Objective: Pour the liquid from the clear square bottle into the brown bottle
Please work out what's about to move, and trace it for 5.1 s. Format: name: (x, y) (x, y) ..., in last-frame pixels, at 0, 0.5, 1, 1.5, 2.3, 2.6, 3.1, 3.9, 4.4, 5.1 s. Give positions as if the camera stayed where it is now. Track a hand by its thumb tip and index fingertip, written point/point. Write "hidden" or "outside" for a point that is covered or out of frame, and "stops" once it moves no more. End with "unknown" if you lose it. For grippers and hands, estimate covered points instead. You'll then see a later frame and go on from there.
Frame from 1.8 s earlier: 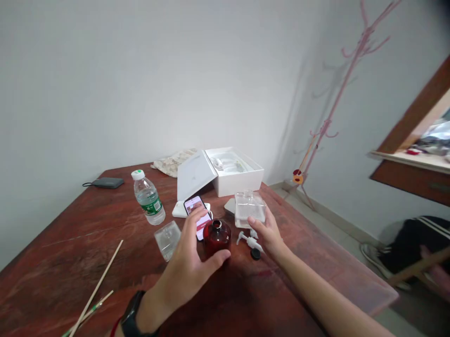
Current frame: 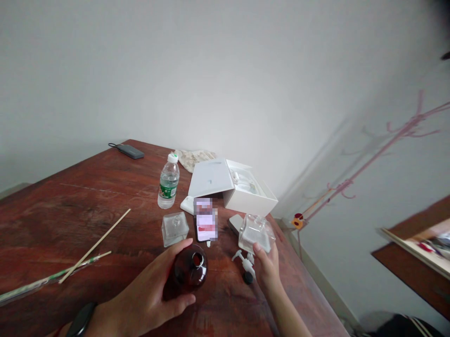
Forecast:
clear square bottle: (255, 235) (253, 238) (251, 240) (247, 247) (250, 248) (249, 244) (251, 244) (249, 244) (249, 244) (246, 247)
right hand: (251, 244)/(257, 227) (248, 246)/(254, 230) (246, 252)/(253, 234) (249, 260)/(252, 236) (256, 261)/(252, 233) (252, 257)/(253, 234) (254, 254)/(253, 233) (254, 256)/(255, 230) (253, 255)/(254, 232) (251, 260)/(249, 233)

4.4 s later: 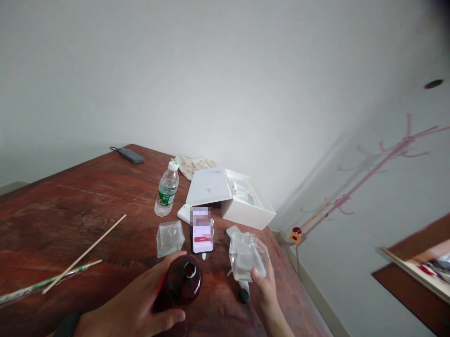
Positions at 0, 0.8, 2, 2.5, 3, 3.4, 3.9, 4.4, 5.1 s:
brown round bottle: (183, 280) (183, 280) (183, 280) (181, 281) (179, 280) (179, 281) (172, 273) (179, 275) (179, 279)
left hand: (180, 316)/(192, 255) (183, 316)/(196, 259) (183, 314)/(194, 257) (173, 312)/(183, 257) (174, 309)/(184, 257) (174, 309)/(185, 256) (174, 299)/(179, 252) (181, 301)/(182, 256) (174, 309)/(182, 256)
right hand: (251, 268)/(253, 243) (249, 274)/(247, 244) (248, 276)/(244, 242) (247, 276)/(243, 242) (246, 276)/(244, 242) (246, 277)/(243, 242) (250, 279)/(244, 243) stops

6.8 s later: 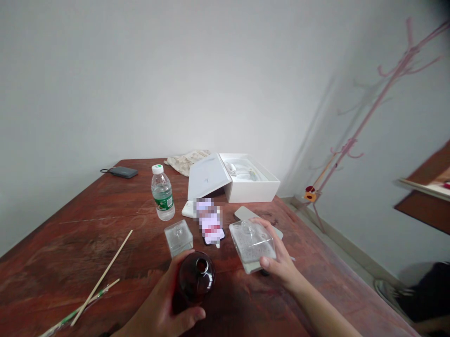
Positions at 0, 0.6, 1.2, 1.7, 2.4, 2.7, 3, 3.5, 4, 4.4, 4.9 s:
brown round bottle: (195, 278) (195, 279) (195, 278) (196, 279) (191, 280) (191, 284) (190, 285) (190, 285) (191, 286) (194, 287) (195, 288)
clear square bottle: (252, 245) (252, 245) (253, 245) (254, 245) (249, 253) (245, 258) (243, 256) (241, 261) (242, 265) (242, 266) (245, 265)
left hand: (197, 311)/(193, 255) (197, 310)/(194, 255) (196, 310)/(192, 256) (204, 317)/(199, 254) (201, 315)/(196, 252) (199, 320)/(198, 254) (200, 323)/(203, 255) (201, 322)/(203, 255) (205, 323)/(200, 254) (207, 331)/(199, 255) (207, 332)/(199, 254)
right hand: (260, 261)/(251, 223) (260, 259)/(250, 223) (260, 260)/(250, 223) (262, 261)/(251, 224) (261, 276)/(244, 229) (256, 287)/(239, 232) (254, 282)/(245, 231) (254, 287)/(241, 235) (253, 293)/(238, 238) (252, 295)/(237, 238) (252, 292)/(242, 238)

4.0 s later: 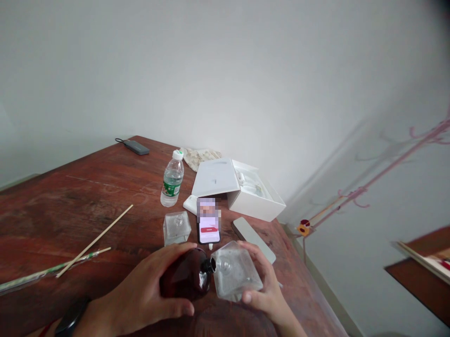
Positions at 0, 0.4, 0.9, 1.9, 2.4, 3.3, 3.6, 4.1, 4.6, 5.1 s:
clear square bottle: (237, 272) (237, 273) (239, 273) (241, 274) (237, 266) (233, 254) stops
left hand: (196, 317)/(200, 248) (192, 325)/(198, 249) (193, 326)/(197, 248) (193, 329)/(198, 251) (188, 328)/(196, 249) (185, 306)/(192, 243) (180, 316)/(188, 245) (180, 311)/(193, 244) stops
right hand: (244, 303)/(238, 246) (243, 305)/(238, 245) (241, 302)/(241, 247) (250, 307)/(243, 251) (246, 302)/(237, 246) (242, 289)/(231, 235) (241, 292)/(232, 238) (236, 292)/(227, 233) stops

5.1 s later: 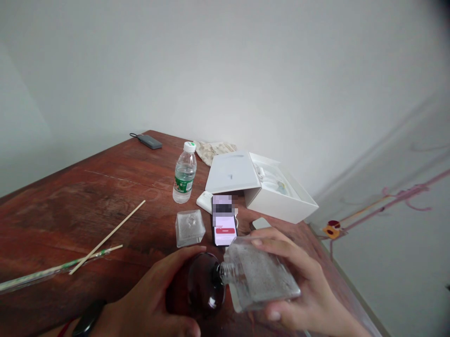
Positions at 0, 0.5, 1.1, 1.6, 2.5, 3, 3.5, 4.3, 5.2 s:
right hand: (269, 332)/(252, 246) (269, 335)/(253, 247) (268, 333)/(252, 249) (268, 335)/(252, 251) outside/(252, 250) (269, 336)/(251, 250) outside/(251, 251) stops

